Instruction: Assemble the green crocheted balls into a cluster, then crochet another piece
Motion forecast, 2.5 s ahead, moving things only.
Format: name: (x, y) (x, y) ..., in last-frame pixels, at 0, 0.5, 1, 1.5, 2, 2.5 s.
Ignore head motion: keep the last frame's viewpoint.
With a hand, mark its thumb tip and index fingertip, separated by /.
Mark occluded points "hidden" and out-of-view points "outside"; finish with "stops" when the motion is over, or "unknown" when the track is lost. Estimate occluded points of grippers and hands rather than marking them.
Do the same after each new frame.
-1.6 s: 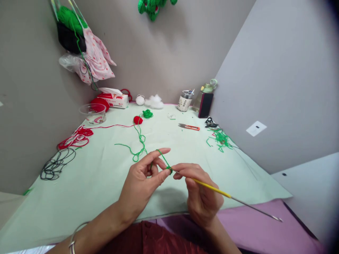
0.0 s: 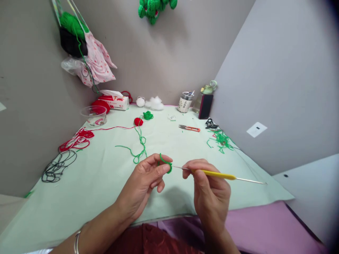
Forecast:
yellow-handled crochet hook: (217, 174) (218, 175) (223, 185) (231, 185) (227, 185) (228, 205)
small green crochet piece with trailing yarn: (169, 167) (171, 169) (172, 171) (174, 173) (174, 174) (177, 175)
left hand: (172, 164)/(172, 162) (173, 165)/(173, 165) (172, 168)/(170, 168) (176, 171)/(175, 169) (176, 169)/(174, 170) (179, 171)/(176, 169)
right hand: (197, 169)/(189, 168) (196, 169)/(189, 168) (194, 177)/(187, 174) (205, 175)/(197, 172) (201, 176)/(192, 173) (196, 185)/(188, 180)

